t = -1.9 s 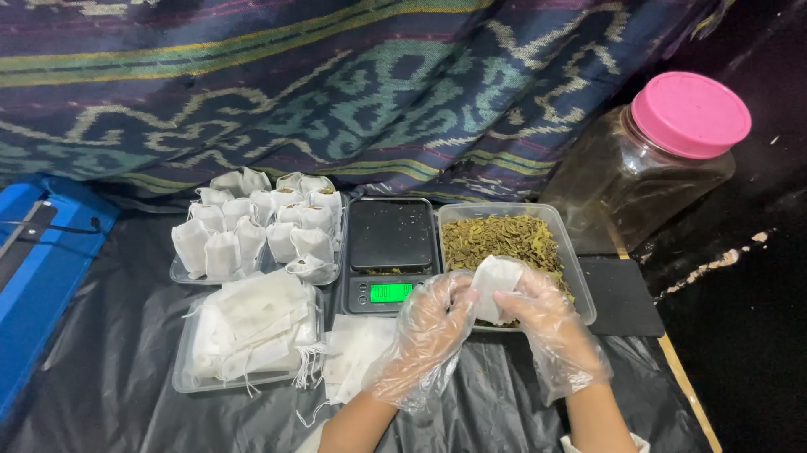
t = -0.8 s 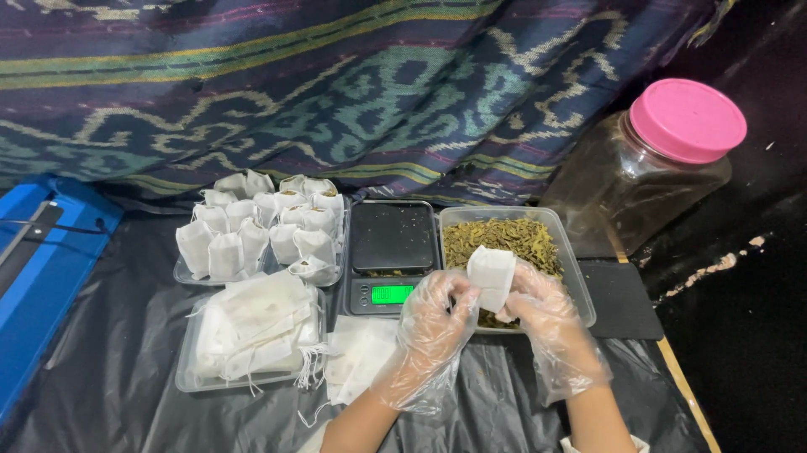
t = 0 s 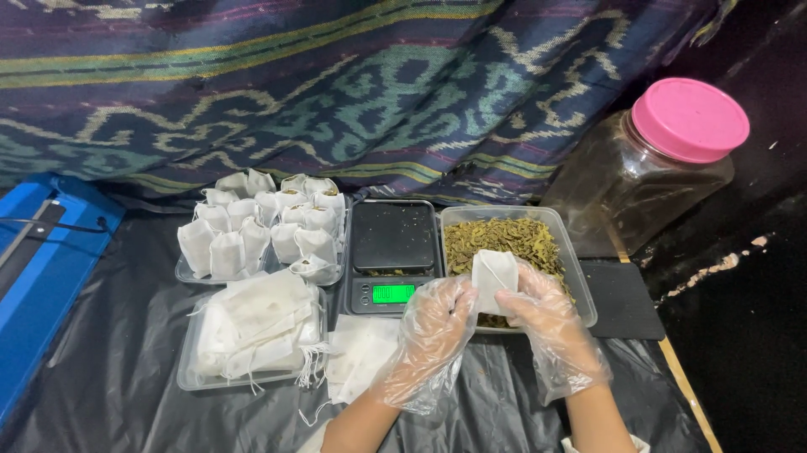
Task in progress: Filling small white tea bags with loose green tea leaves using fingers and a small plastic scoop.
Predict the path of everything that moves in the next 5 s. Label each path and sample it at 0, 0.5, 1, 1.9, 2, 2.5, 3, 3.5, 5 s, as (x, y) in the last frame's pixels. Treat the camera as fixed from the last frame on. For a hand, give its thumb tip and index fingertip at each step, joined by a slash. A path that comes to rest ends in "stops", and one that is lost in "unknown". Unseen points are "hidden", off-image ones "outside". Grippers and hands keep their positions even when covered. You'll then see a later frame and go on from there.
white tea bag with drawstring: (494, 279) (496, 275) (486, 274) (504, 277) (506, 276) (511, 271) (506, 273) (495, 280) (489, 282)
left hand: (466, 290)/(473, 297) (475, 289)/(480, 290) (470, 295)/(476, 289) (481, 298)/(476, 301) (484, 297)/(480, 300) (484, 300)/(479, 296) (478, 299)/(477, 291) (491, 311)/(490, 277) (494, 310)/(491, 272)
right hand: (497, 292)/(497, 255) (509, 294)/(516, 257) (503, 300)/(490, 265) (512, 301)/(514, 239) (514, 302)/(517, 237) (516, 300)/(517, 236) (506, 299)/(505, 241) (500, 290)/(490, 267) (489, 294)/(476, 288)

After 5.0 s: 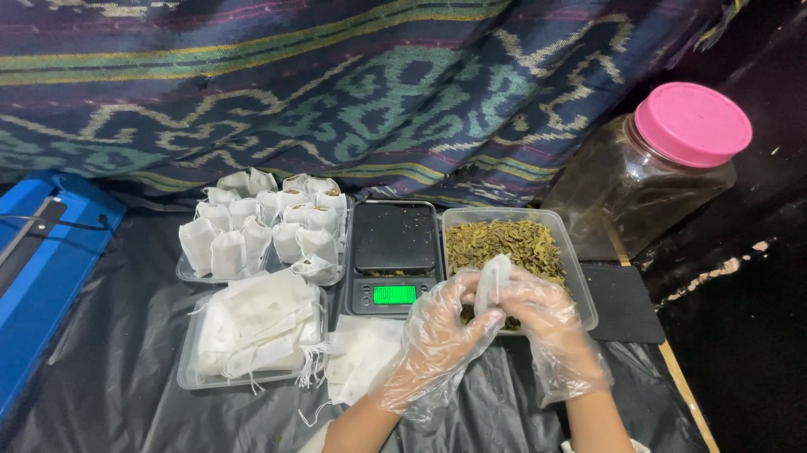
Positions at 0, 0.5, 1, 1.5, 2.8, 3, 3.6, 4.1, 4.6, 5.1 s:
white tea bag with drawstring: (492, 283) (488, 275) (493, 279) (489, 277) (508, 265) (506, 265) (480, 275) (487, 278) (498, 281) (496, 281)
left hand: (496, 311)/(494, 273) (480, 296)/(476, 278) (472, 291)/(476, 294) (465, 293)/(468, 303) (481, 302)/(480, 287) (480, 301)/(478, 285) (496, 306)/(493, 272) (469, 293)/(480, 266) (470, 293)/(476, 284) (486, 304)/(482, 284)
right hand: (491, 295)/(478, 289) (495, 299)/(485, 294) (487, 300)/(475, 299) (499, 295)/(503, 284) (517, 281)/(512, 250) (515, 283)/(509, 251) (505, 290)/(490, 269) (495, 300)/(495, 260) (498, 290)/(490, 259) (499, 299)/(495, 261)

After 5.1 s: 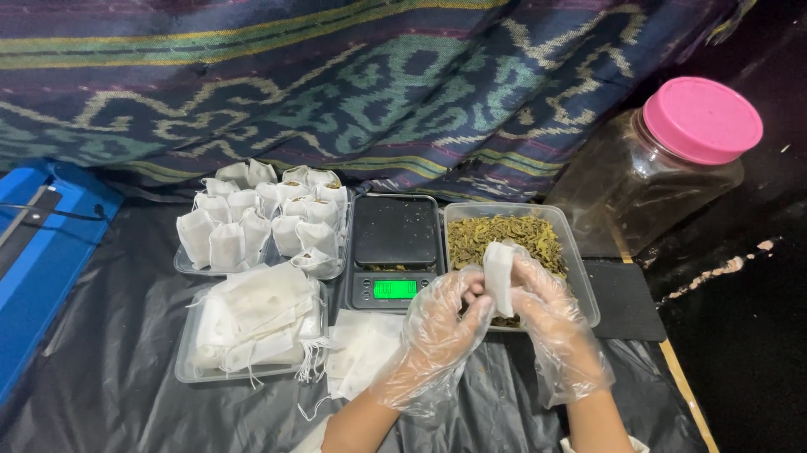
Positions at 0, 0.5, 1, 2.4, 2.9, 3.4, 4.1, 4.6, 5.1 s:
white tea bag with drawstring: (499, 277) (492, 271) (498, 276) (514, 269) (495, 289) (460, 256) (391, 237) stops
left hand: (488, 300)/(486, 280) (483, 298)/(482, 271) (481, 295)/(480, 281) (470, 295)/(477, 300) (485, 301)/(468, 268) (464, 260)/(467, 256) (320, 245)/(338, 238) (347, 262)/(348, 249) (347, 264)/(363, 253)
right hand: (502, 295)/(498, 257) (501, 295)/(514, 240) (496, 299)/(495, 254) (519, 283)/(512, 252) (498, 301)/(500, 275) (497, 294)/(505, 249) (497, 297)/(491, 272) (500, 294)/(494, 279) (494, 294)/(482, 280)

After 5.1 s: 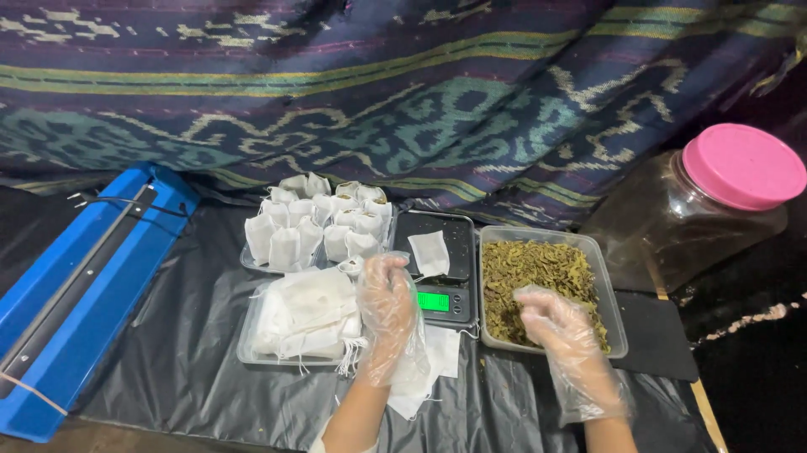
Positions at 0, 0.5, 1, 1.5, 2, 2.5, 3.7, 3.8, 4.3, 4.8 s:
white tea bag with drawstring: (430, 253) (430, 253) (430, 253) (441, 274) (501, 299) (518, 319) (535, 301) (537, 303) (529, 301) (523, 301)
left hand: (390, 274)/(405, 266) (394, 269)/(406, 259) (413, 265)/(409, 255) (417, 263)/(426, 257) (487, 278)/(496, 289) (500, 305)/(503, 313) (501, 305)/(504, 292) (510, 313)/(513, 298) (525, 326)/(519, 290) (499, 304)/(513, 290)
right hand: (523, 314)/(513, 301) (512, 317)/(517, 335) (511, 318)/(527, 338) (511, 315)/(512, 282) (510, 314)/(517, 270) (508, 312)/(503, 305) (543, 294)/(535, 264) (542, 300)/(533, 268) (529, 326)/(528, 273) (525, 317)/(519, 282)

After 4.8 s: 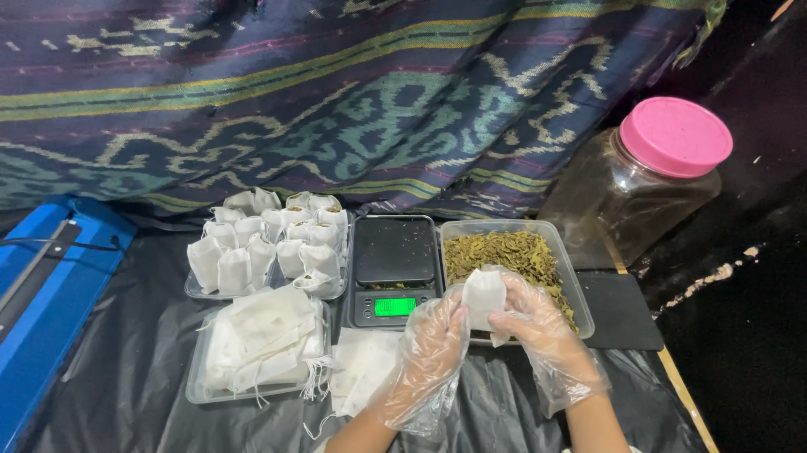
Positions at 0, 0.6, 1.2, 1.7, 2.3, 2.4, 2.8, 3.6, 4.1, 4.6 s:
white tea bag with drawstring: (484, 298) (488, 295) (479, 300) (461, 300) (308, 194) (302, 190) stops
flat empty white tea bag: (359, 388) (359, 388) (359, 388) (359, 388) (359, 388) (359, 388) (359, 388) (359, 388) (359, 388) (392, 396)
left hand: (460, 305)/(472, 288) (465, 310)/(468, 292) (492, 329)/(489, 287) (473, 299)/(463, 295) (313, 203)/(329, 198) (297, 192)/(296, 206) (290, 183)/(287, 182) (299, 188)/(275, 175) (381, 355)/(377, 353) (384, 358)/(387, 366)
right hand: (489, 314)/(479, 279) (500, 317)/(489, 278) (486, 313)/(481, 281) (491, 305)/(489, 301) (486, 305)/(478, 294) (485, 305)/(476, 296) (486, 305)/(475, 298) stops

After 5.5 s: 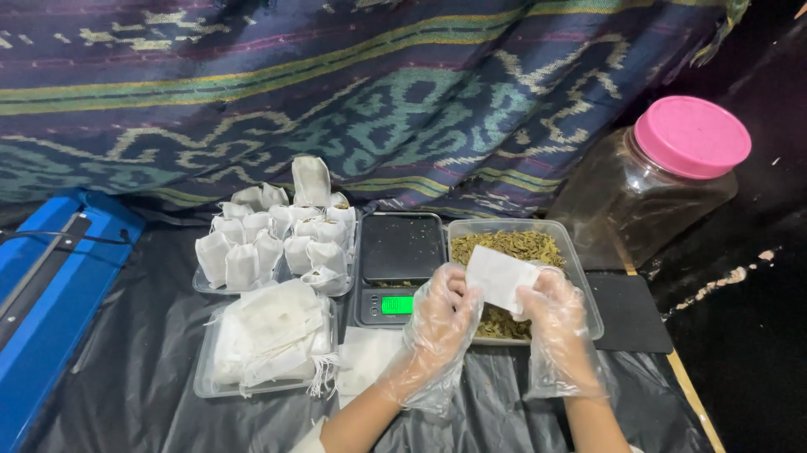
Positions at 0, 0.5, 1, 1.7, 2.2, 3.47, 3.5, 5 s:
flat empty white tea bag: (502, 278) (509, 275) (479, 288) (476, 288) (477, 288) (489, 286) (489, 286) (494, 306)
left hand: (476, 289)/(465, 276) (480, 309)/(476, 290) (480, 308)/(488, 302) (478, 308)/(479, 313) (478, 305)/(477, 316) (471, 305)/(482, 304) (471, 304)/(482, 305) (504, 332)/(491, 279)
right hand: (518, 293)/(521, 289) (531, 289)/(529, 286) (493, 311)/(489, 306) (488, 309)/(488, 323) (492, 304)/(509, 332) (482, 313)/(482, 310) (485, 311)/(484, 312) (495, 312)/(497, 318)

